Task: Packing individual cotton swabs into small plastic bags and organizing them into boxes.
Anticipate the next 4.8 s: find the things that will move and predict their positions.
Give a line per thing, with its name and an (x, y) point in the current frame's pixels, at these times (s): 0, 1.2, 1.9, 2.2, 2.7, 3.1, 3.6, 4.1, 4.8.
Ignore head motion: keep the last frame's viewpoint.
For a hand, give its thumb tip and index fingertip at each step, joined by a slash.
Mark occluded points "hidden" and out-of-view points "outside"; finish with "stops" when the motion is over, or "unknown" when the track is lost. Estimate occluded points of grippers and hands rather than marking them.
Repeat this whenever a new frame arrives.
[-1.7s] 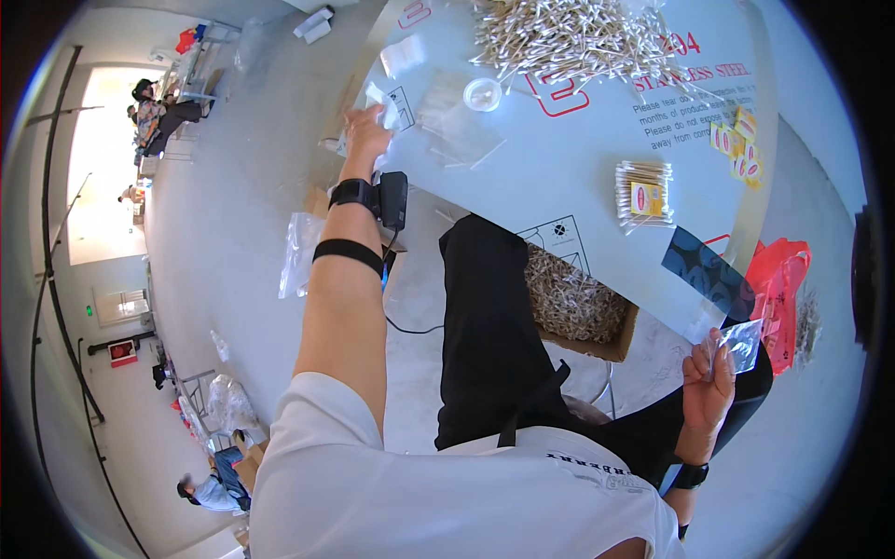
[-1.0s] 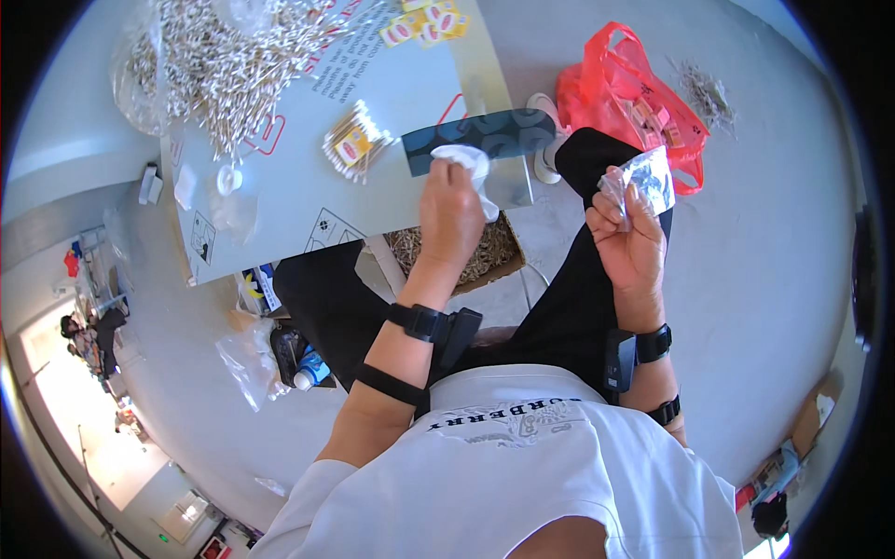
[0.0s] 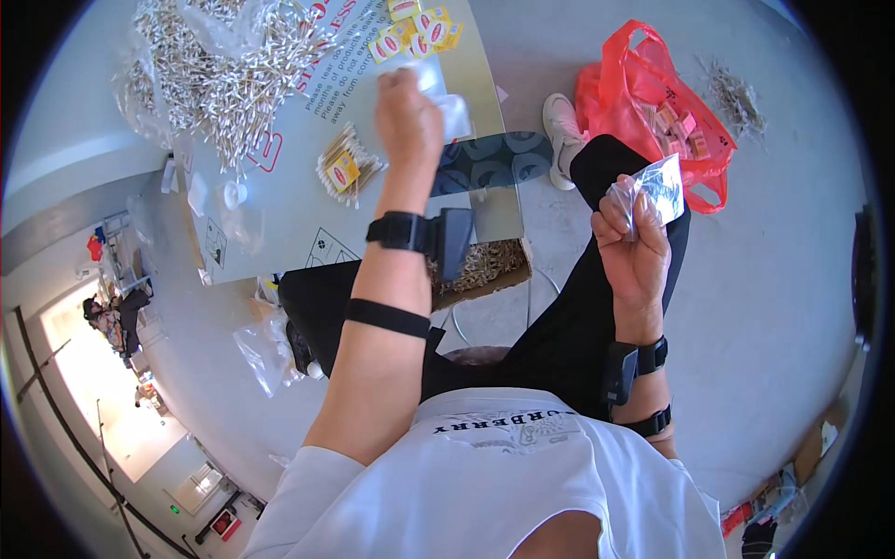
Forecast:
white tissue: (445, 106) (484, 197) (477, 212) (488, 214) (465, 164) (581, 159) (563, 124) (571, 236) (573, 232)
small clear plastic bag: (653, 191) (652, 189) (649, 188) (648, 187) (649, 188) (652, 188) (649, 185) (647, 183) (670, 199)
left hand: (426, 92)/(429, 78) (482, 223)/(488, 204) (465, 180)/(453, 177) (477, 182)/(462, 180) (431, 151)/(434, 143) (547, 152)/(563, 145) (533, 125)/(543, 116) (557, 236)/(563, 223) (560, 222)/(565, 211)
right hand: (651, 199)/(624, 180) (653, 191)/(627, 171) (649, 189)/(624, 170) (649, 189)/(624, 171) (649, 190)/(622, 172) (653, 192)/(626, 173) (651, 191)/(625, 175) (650, 188)/(624, 171) (665, 196)/(648, 178)

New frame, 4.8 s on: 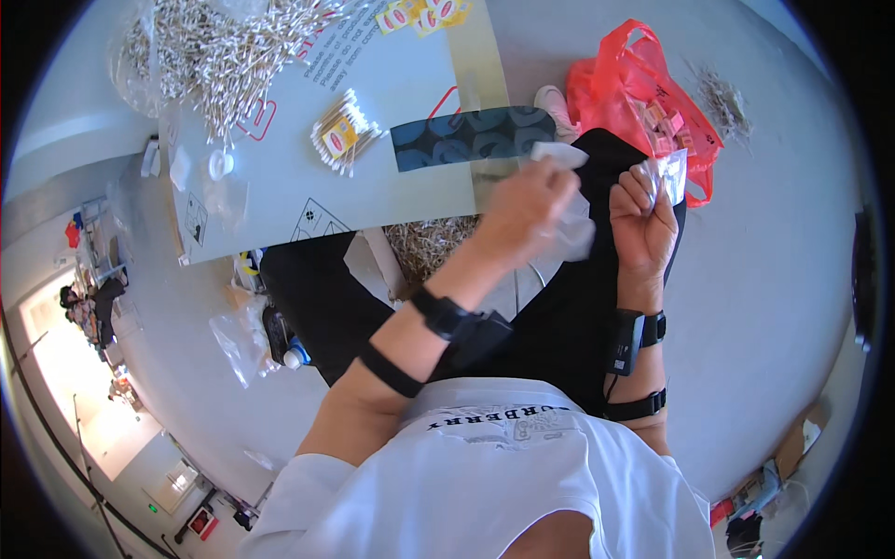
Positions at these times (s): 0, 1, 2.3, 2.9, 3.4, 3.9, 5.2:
white tissue: (571, 207) hidden (540, 219) (446, 61) (484, 70) (485, 199) (503, 77)
small clear plastic bag: (664, 177) (534, 65) (610, 109) (604, 123) (606, 125) (617, 127) (581, 71)
right hand: (660, 175)/(643, 157) (525, 72)/(504, 70) (594, 110)/(580, 101) (596, 124)/(578, 115) (594, 125)/(582, 109) (609, 127)/(592, 113) (570, 78)/(549, 71)

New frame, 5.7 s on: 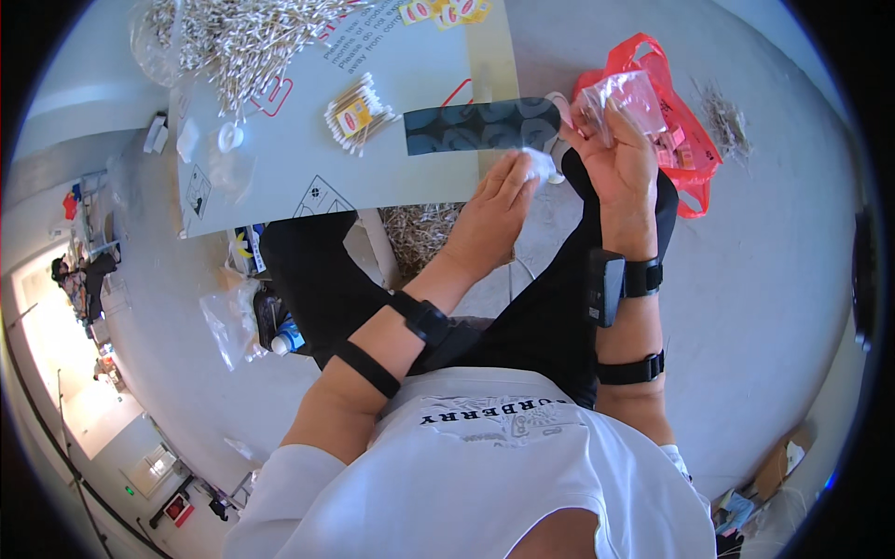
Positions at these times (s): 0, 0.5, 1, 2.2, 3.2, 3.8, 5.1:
white tissue: (540, 165) (297, 175) (195, 182) (192, 194) stops
small clear plastic bag: (624, 103) (641, 136) (611, 160) (594, 125) (569, 128) (576, 127) (534, 124)
left hand: (521, 213)/(526, 173) (274, 214)/(273, 202) (205, 209)/(191, 197) (572, 97)/(574, 94) (548, 97)/(554, 94) (540, 99)/(538, 96) (491, 173)/(497, 123)
right hand: (611, 104)/(598, 93) (623, 140)/(609, 128) (607, 171)/(586, 159) (584, 119)/(574, 119) (560, 122)/(549, 124) (547, 136)/(546, 136) (515, 144)/(525, 159)

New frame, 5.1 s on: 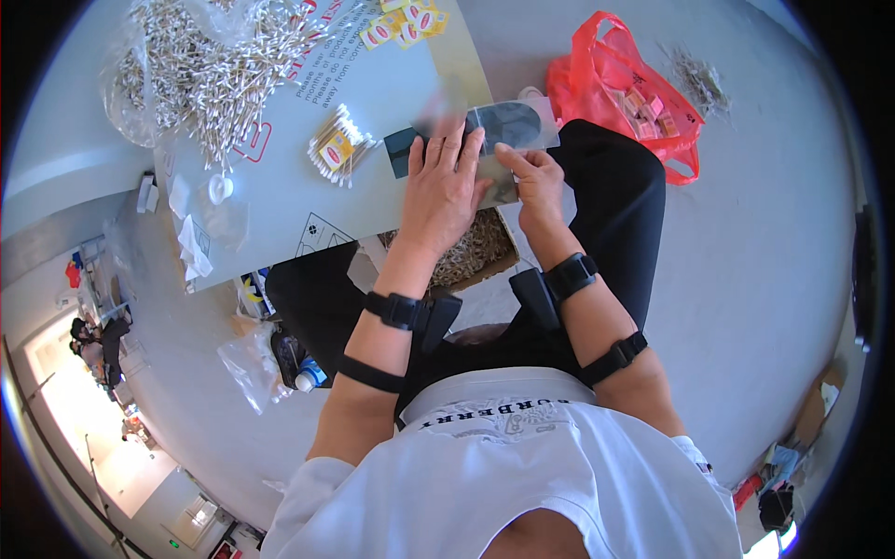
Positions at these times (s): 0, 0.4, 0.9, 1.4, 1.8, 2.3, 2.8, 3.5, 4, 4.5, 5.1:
small yellow label card: (334, 151) (334, 151) (334, 151) (334, 151) (334, 151) (334, 151) (335, 150) (320, 146) (307, 159) (295, 171) (295, 171)
small bunch of cotton swabs: (351, 161) (351, 161) (351, 161) (351, 161) (351, 161) (351, 161) (351, 161) (351, 161) (342, 158) (355, 162) (362, 178)
left hand: (480, 181)/(476, 131) (476, 193)/(462, 141) (476, 191)/(465, 151) (379, 212)/(370, 199) (398, 208)/(392, 196) (404, 208)/(400, 199) (343, 180)/(330, 172) (316, 155)/(309, 153) (334, 170)/(325, 156) (355, 175)/(351, 164) (350, 160)/(344, 141)
right hand: (498, 148)/(511, 160) (506, 129)/(515, 130) (526, 125)/(531, 126) (475, 190)/(489, 135) (470, 214)/(490, 139) (479, 220)/(487, 140) (422, 179)/(422, 153) (390, 155)/(393, 145) (383, 161)/(361, 146) (391, 167)/(376, 144) (396, 176)/(386, 161)

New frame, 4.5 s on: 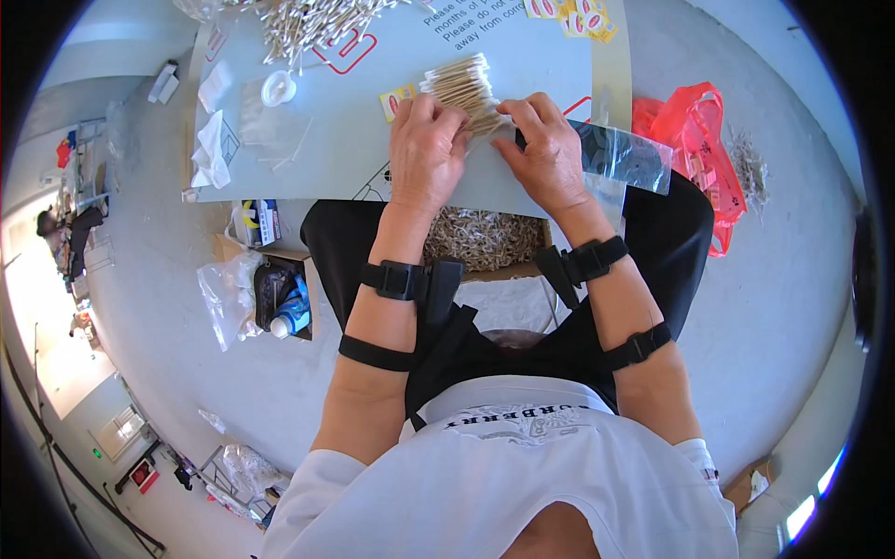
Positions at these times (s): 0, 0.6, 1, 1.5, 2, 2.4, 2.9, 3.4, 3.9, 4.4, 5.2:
small bunch of cotton swabs: (480, 123) (477, 143) (499, 149) (513, 150) (523, 140) (522, 139) (518, 140) (519, 144) (517, 144) (525, 136) (528, 136)
left hand: (460, 135)/(464, 121) (459, 116)/(463, 94) (508, 184)/(495, 128) (526, 196)/(513, 130) (502, 129)/(483, 92) (535, 174)/(519, 113) (533, 185)/(517, 112) (533, 191)/(520, 116) (511, 136)/(482, 90) (482, 101)/(484, 73) (522, 161)/(523, 110)
right hand: (503, 143)/(504, 114) (505, 154)/(504, 135) (524, 159)/(528, 139) (556, 147)/(555, 121) (560, 128)/(556, 103) (553, 132)/(552, 111) (539, 167)/(543, 158) (540, 175)/(545, 163) (576, 129)/(576, 102) (576, 113)/(569, 88) (586, 128)/(582, 105)

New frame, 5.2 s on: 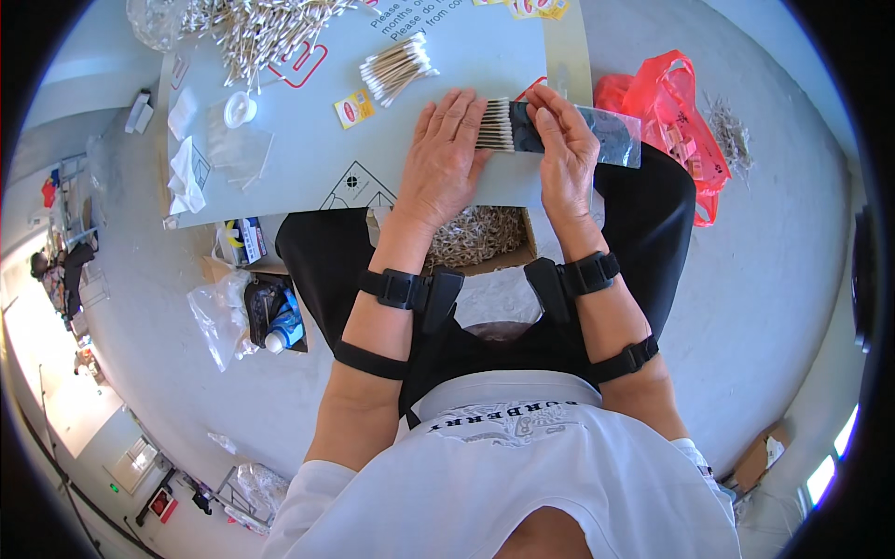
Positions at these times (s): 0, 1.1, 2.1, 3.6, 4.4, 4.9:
small bunch of cotton swabs: (485, 124) (485, 128) (485, 130) (485, 125) (527, 128) hidden
right hand: (546, 109)/(540, 87) (521, 148)/(521, 136) (517, 141)/(515, 123) (516, 152)/(515, 104) (570, 138)/(578, 139) (575, 134)/(580, 136)

